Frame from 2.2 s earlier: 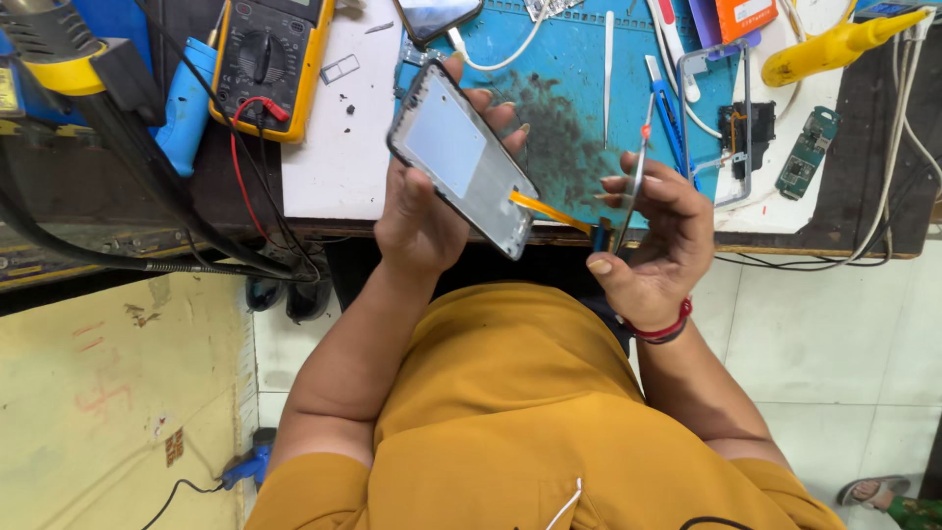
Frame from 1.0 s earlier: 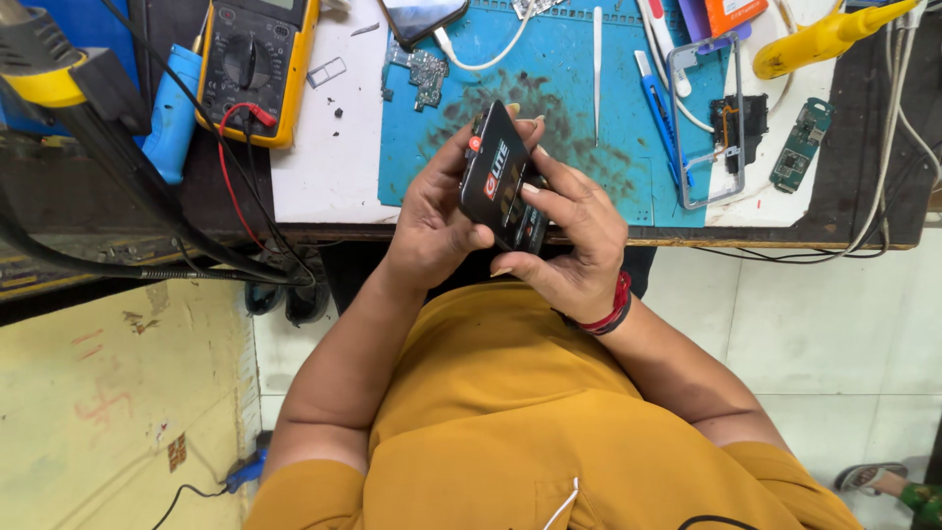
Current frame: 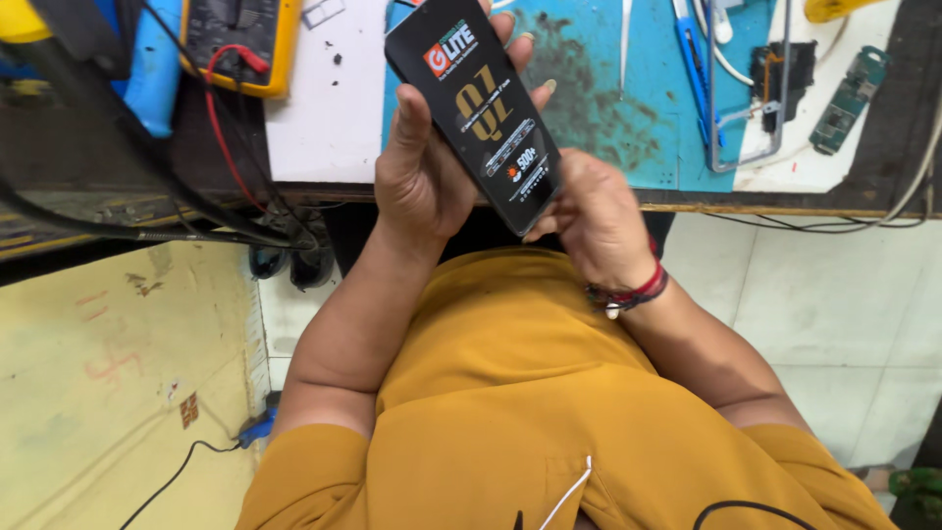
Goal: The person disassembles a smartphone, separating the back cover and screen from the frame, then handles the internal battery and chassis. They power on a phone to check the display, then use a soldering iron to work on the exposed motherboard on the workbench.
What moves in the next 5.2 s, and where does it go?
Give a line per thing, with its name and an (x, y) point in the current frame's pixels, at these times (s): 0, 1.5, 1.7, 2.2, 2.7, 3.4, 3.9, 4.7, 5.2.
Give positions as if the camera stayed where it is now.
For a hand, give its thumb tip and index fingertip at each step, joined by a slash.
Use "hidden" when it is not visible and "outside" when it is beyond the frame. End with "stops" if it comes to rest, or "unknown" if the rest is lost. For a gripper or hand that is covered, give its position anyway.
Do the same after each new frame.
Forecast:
phone chassis with exposed motherboard: (474, 118) (457, 140) (462, 139) (468, 143) (465, 141) (469, 150) (477, 153) (470, 156) (468, 146)
replacement phone screen with green backing: (473, 112) (456, 136) (461, 136) (469, 140) (466, 138) (472, 146) (485, 147) (474, 153) (466, 143)
left hand: (399, 95)/(458, 17) (418, 88)/(472, 50) (434, 84)/(478, 51) (450, 80)/(478, 54) (439, 83)/(467, 69) (480, 126)/(466, 64) (503, 145)/(433, 66) (407, 115)/(424, 53) (395, 80)/(419, 33)
right hand: (578, 156)/(536, 167) (539, 211)/(511, 203) (568, 209)/(528, 233) (562, 166)/(527, 188) (528, 200)/(515, 186) (544, 189)/(514, 191) (565, 174)/(532, 191) (552, 206)/(536, 201) (547, 219)/(515, 198)

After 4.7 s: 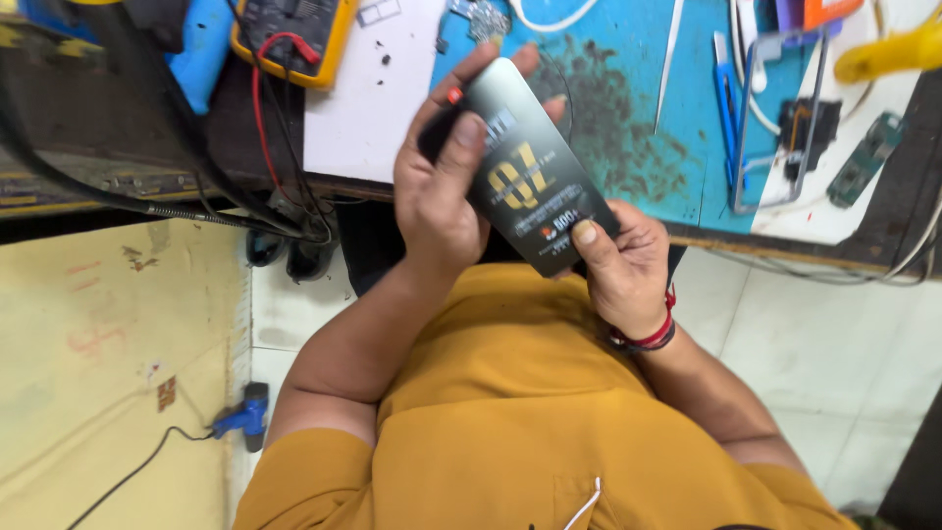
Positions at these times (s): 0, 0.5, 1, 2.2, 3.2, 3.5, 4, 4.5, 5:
phone chassis with exposed motherboard: (518, 171) (516, 160) (529, 147) (598, 111) (579, 78) (562, 103) (528, 110) stops
replacement phone screen with green backing: (520, 168) (513, 158) (525, 145) (611, 135) (709, 118) (709, 115) (638, 125) (622, 127) (615, 132)
left hand: (468, 124)/(489, 66) (454, 88)/(482, 46) (483, 125)/(513, 37) (621, 200)/(616, 87) (589, 130)/(546, 20) (584, 148)/(543, 45) (634, 189)/(630, 130) (610, 171)/(603, 160) (596, 164)/(599, 156)
right hand: (586, 228)/(568, 221) (583, 240)/(552, 216) (605, 219)/(562, 216) (601, 237)/(619, 152) (778, 167)/(690, 110) (779, 169)/(690, 112) (704, 178)/(619, 140) (702, 193)/(609, 158) (608, 225)/(596, 189)

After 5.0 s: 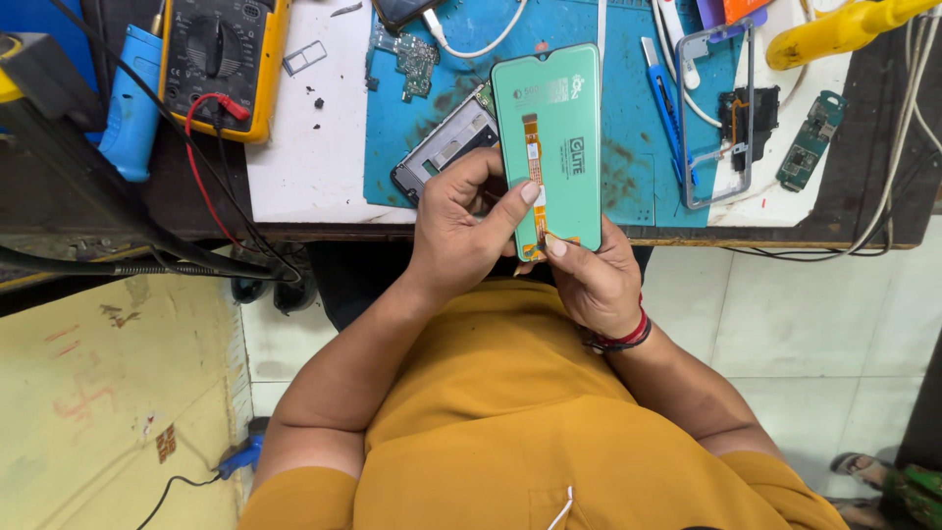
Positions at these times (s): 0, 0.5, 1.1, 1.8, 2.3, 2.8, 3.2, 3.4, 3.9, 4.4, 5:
phone chassis with exposed motherboard: (456, 141) (469, 141) (497, 134) (500, 137) (485, 141) (514, 116) (510, 121) stops
replacement phone screen with green backing: (549, 152) (616, 125) (631, 134) hidden hidden hidden hidden hidden hidden hidden hidden
blue utility knife: (667, 110) (667, 110) (667, 110) (667, 110) (667, 110) (667, 110) (672, 62) (658, 73) (649, 100) (665, 101) (657, 151)
grey-blue hollow phone rim: (715, 115) (715, 115) (715, 115) (715, 115) (715, 115) (715, 115) (732, 104) (742, 103) (743, 109) (742, 101) (741, 110)
left hand: (532, 188)/(535, 179) (434, 160)/(421, 125) (529, 175)/(494, 96) (518, 176)/(486, 82) (486, 193)/(432, 105) (510, 174)/(473, 103) (500, 195)/(448, 108) (502, 194)/(448, 113) (499, 191)/(449, 115) (505, 194)/(439, 115) (385, 215)/(360, 111)
right hand: (557, 242)/(542, 207) (598, 208)/(591, 162) (618, 210)/(608, 171) unknown

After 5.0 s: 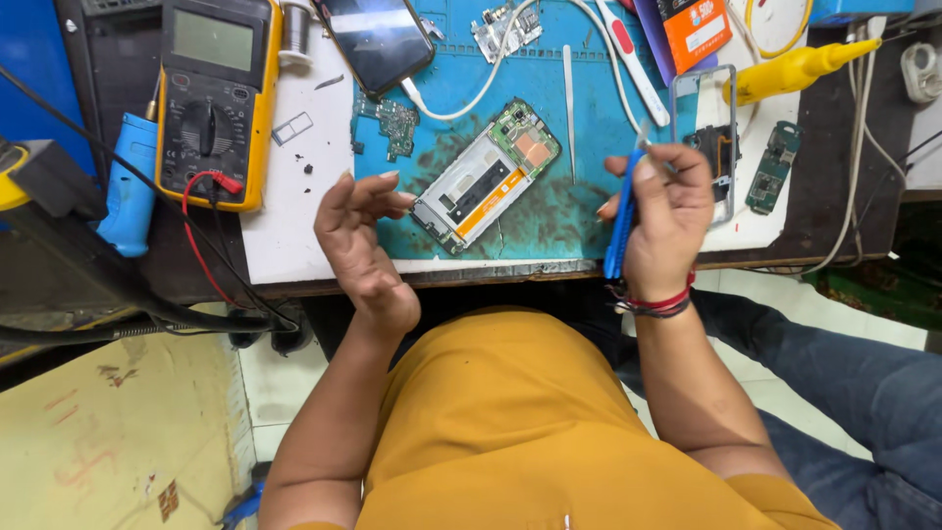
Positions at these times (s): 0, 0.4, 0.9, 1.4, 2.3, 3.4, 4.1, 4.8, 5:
phone chassis with exposed motherboard: (484, 177) (490, 173) (493, 172) (496, 176) (505, 170) (480, 162) (478, 205) stops
blue utility knife: (626, 206) (598, 209) (593, 209) (592, 210) (594, 209) (607, 211) (611, 151) stops
left hand: (379, 279)/(348, 180) (475, 243)/(431, 198) (483, 233)/(449, 195) (484, 228)/(455, 189) (537, 192)/(517, 132) (519, 185)/(490, 130) (510, 233)/(490, 180) stops
right hand: (648, 165)/(655, 147) (606, 177)/(609, 159) (599, 178)/(607, 159) (597, 177)/(605, 158) (600, 180)/(611, 159) (615, 182)/(643, 161) (535, 198)/(541, 183) (509, 183)/(511, 170) (513, 186)/(518, 178)

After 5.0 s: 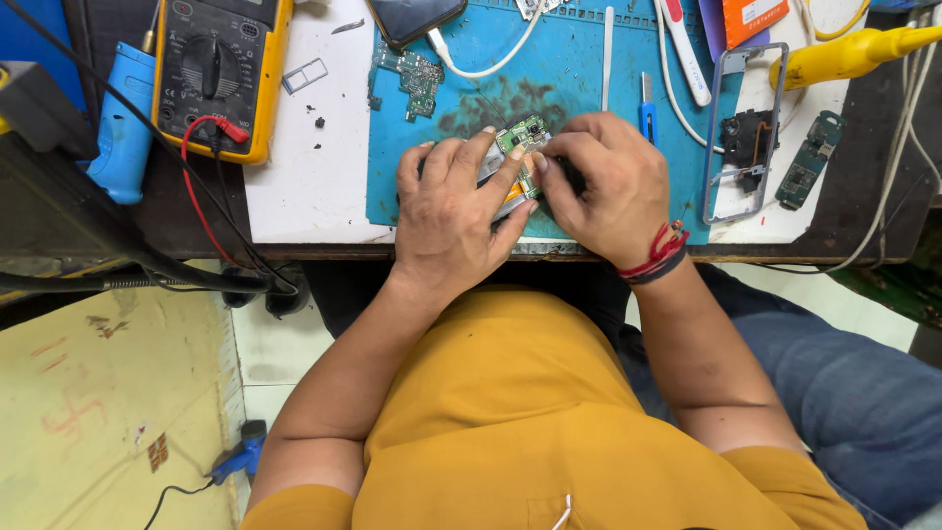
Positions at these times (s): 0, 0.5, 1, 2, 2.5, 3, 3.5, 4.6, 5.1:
left hand: (526, 207)/(519, 153) (529, 207)/(520, 153) (528, 208)/(519, 154) (529, 207)/(517, 153) (527, 209)/(518, 153) (531, 171)/(528, 155) (543, 159)/(538, 147) (533, 215)/(527, 161) (527, 213)/(507, 145)
right hand: (541, 158)/(548, 149) (548, 139)/(550, 116) (545, 130)/(547, 97) (531, 150)/(520, 114) (548, 170)/(542, 154) (546, 160)/(550, 136) (618, 109)/(636, 90) unknown

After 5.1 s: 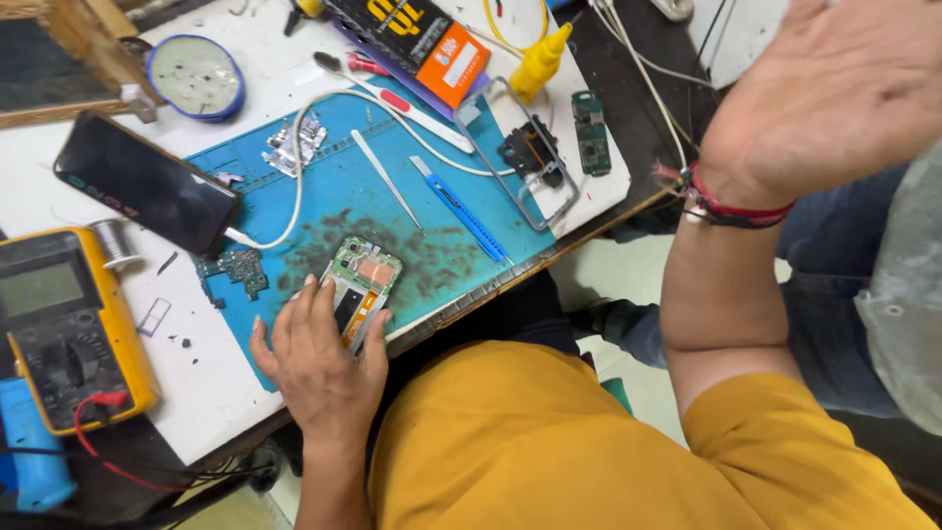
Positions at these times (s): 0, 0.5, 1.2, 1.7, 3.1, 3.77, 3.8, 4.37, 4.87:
phone chassis with exposed motherboard: (353, 297) (353, 288) (337, 285) (342, 284) (350, 279) (348, 280) (348, 279) (360, 278) (349, 275)
left hand: (386, 313)/(329, 279) (385, 303)/(327, 266) (375, 300)/(308, 259) (383, 303)/(333, 254) (386, 296)/(339, 256) (387, 299)/(344, 260) (387, 299)/(344, 260) (389, 293)/(335, 235) (391, 292)/(340, 243)
right hand: outside outside (368, 301)/(352, 239) (365, 304)/(357, 243) (420, 278)/(407, 249) (414, 273)/(406, 248) (414, 272)/(406, 248) (653, 117)/(673, 77) (589, 121)/(576, 83)

